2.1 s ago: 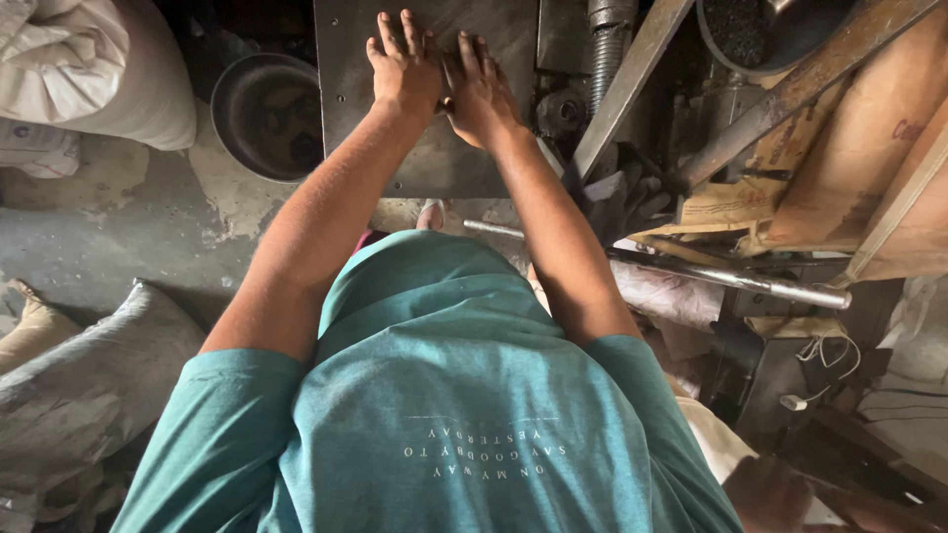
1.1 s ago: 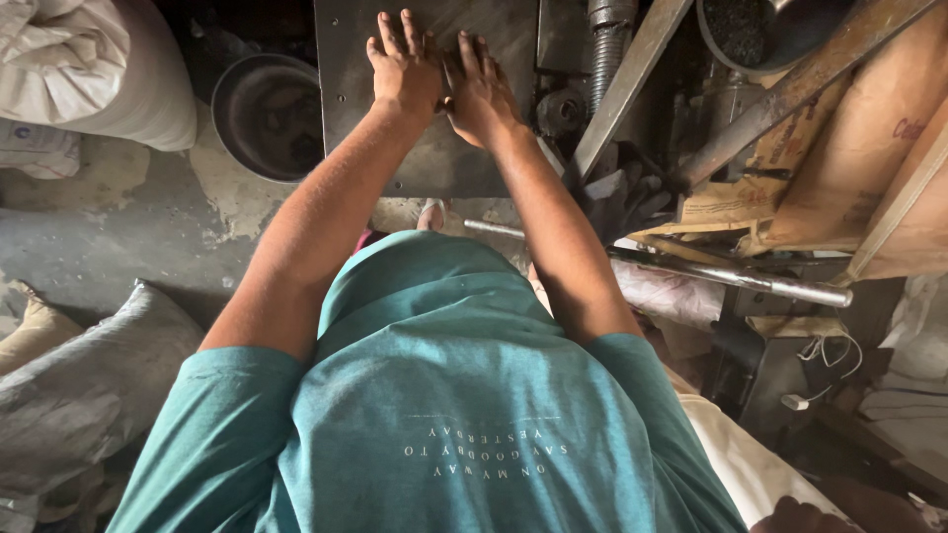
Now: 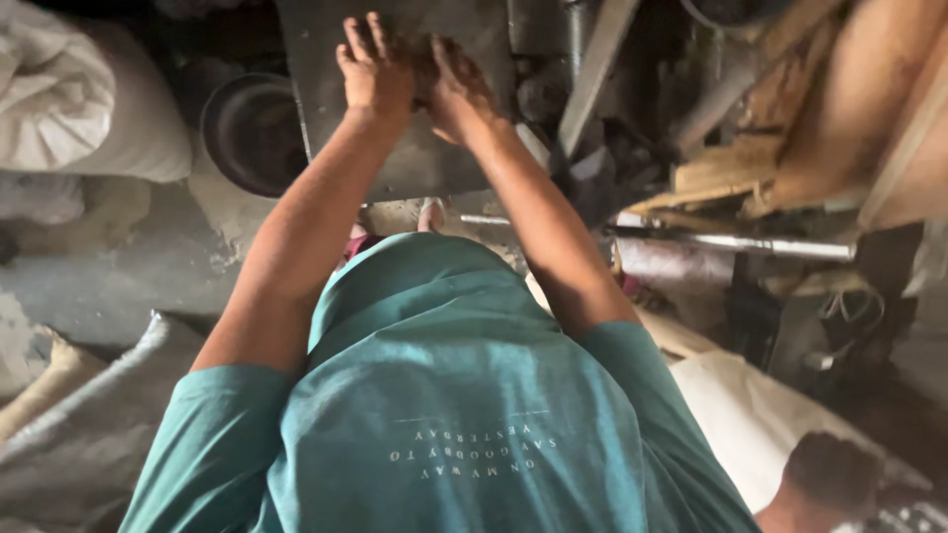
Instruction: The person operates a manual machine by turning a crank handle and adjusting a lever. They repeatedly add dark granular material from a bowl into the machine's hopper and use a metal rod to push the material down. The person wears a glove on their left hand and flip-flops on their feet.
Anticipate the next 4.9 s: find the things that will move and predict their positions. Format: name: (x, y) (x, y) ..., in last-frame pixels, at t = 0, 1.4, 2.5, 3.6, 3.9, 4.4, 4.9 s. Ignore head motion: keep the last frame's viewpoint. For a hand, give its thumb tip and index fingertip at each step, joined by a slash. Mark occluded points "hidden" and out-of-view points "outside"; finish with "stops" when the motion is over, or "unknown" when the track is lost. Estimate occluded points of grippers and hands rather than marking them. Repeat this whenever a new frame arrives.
left hand: (406, 90)/(396, 25) (525, 227)/(533, 201) (426, 70)/(467, 41) outside (502, 83)/(507, 62) outside outside
right hand: (430, 107)/(417, 55) (507, 179)/(504, 165) (431, 207)/(444, 204) (442, 240)/(457, 227) (451, 239)/(453, 224) (630, 142)/(639, 143) (625, 152)/(637, 150)

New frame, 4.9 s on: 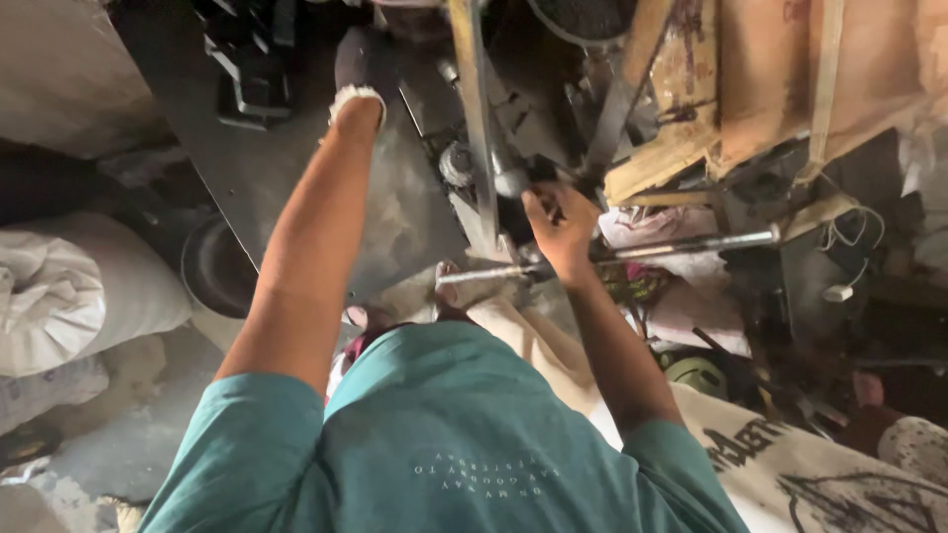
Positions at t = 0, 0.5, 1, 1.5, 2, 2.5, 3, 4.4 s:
long steel crank handle bar: (610, 256) (610, 247) (532, 265) (519, 276) (603, 248) (538, 271) (581, 241) (533, 236)
right hand: (528, 190)/(538, 184) (835, 201)/(780, 208) (399, 368)/(408, 337) (389, 367)/(397, 335) (724, 216)/(710, 218) (471, 319)/(466, 340) (708, 232)/(675, 217) (720, 151)/(716, 159)

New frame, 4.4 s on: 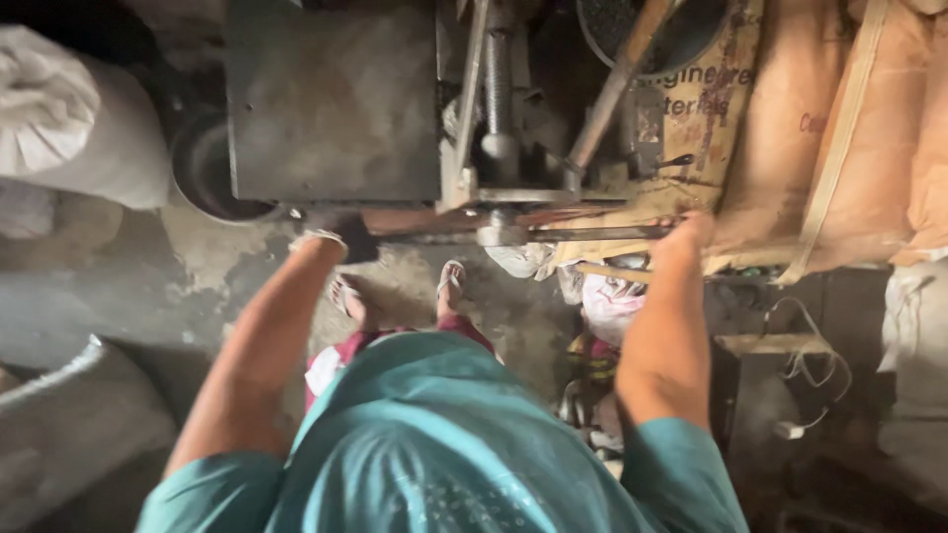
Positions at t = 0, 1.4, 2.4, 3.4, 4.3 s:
small black switch lever: (675, 161) (655, 116) (668, 93) stops
left hand: (375, 252)/(358, 240) (413, 269)/(392, 255) (420, 262)/(394, 258) (411, 258)/(393, 260) (408, 263)/(394, 263)
right hand: (691, 208)/(686, 213) (661, 118)/(664, 97) (669, 81)/(664, 81) stops

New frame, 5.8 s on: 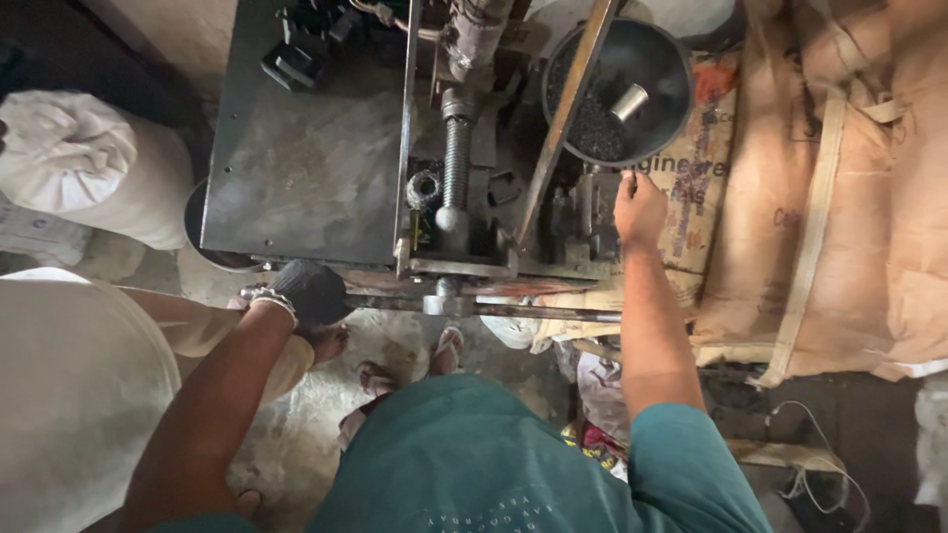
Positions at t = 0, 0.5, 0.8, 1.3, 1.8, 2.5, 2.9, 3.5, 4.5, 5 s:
small black switch lever: (631, 184) (631, 183) (632, 179) (634, 181) (631, 185) (627, 185) (628, 184) (629, 182) (634, 184) (630, 235)
right hand: (627, 173)/(626, 173) (627, 170)/(626, 173) (629, 167)/(627, 171) (630, 168)/(629, 169) (629, 172)/(627, 178) (624, 172)/(623, 176) (623, 171)/(623, 173) (625, 172)/(623, 174) (636, 172)/(630, 169) (616, 224)/(633, 217)

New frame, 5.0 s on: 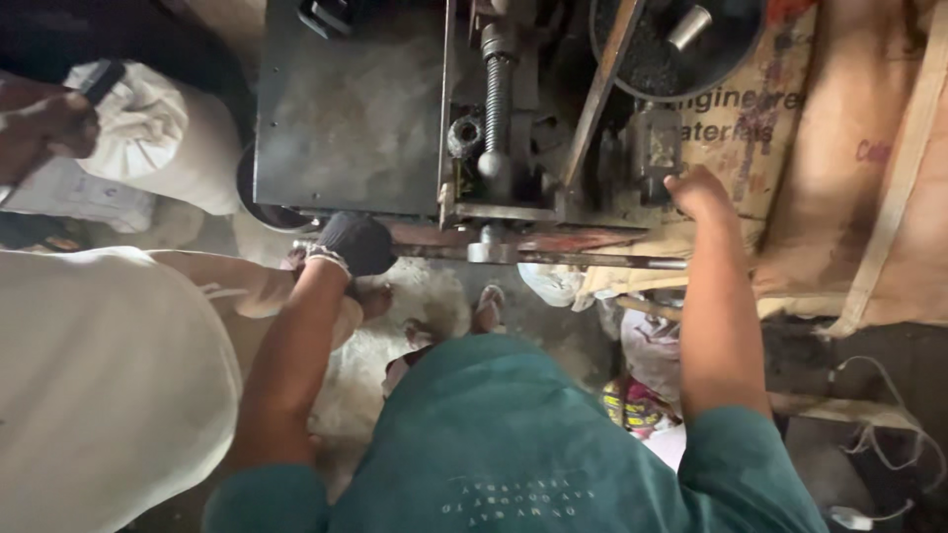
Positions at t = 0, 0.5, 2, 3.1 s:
small black switch lever: (681, 181) (690, 185) (690, 95) (681, 183)
right hand: (666, 169)/(684, 161) (692, 181)/(693, 166) (671, 94)/(692, 91) (671, 183)/(674, 182)

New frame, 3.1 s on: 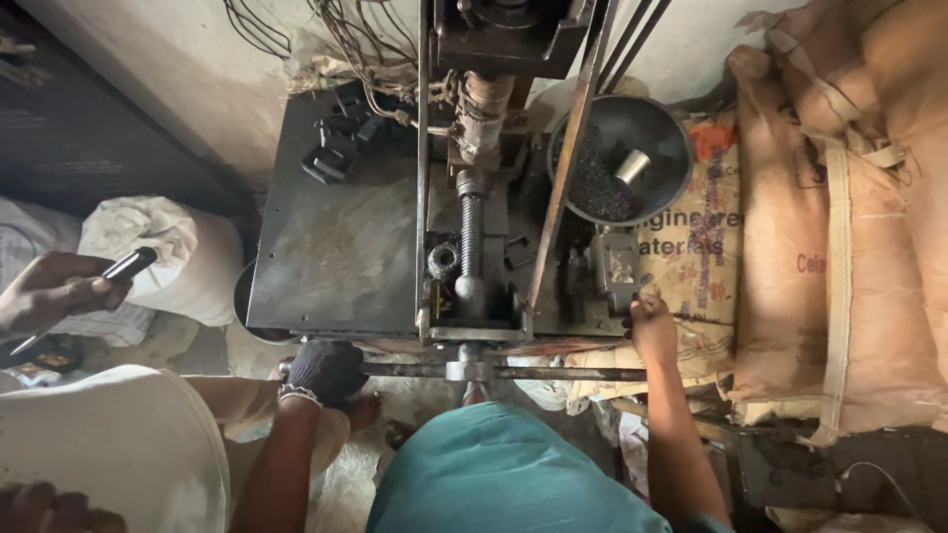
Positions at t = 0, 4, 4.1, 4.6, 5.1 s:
right hand: (634, 301)/(637, 300) outside outside unknown

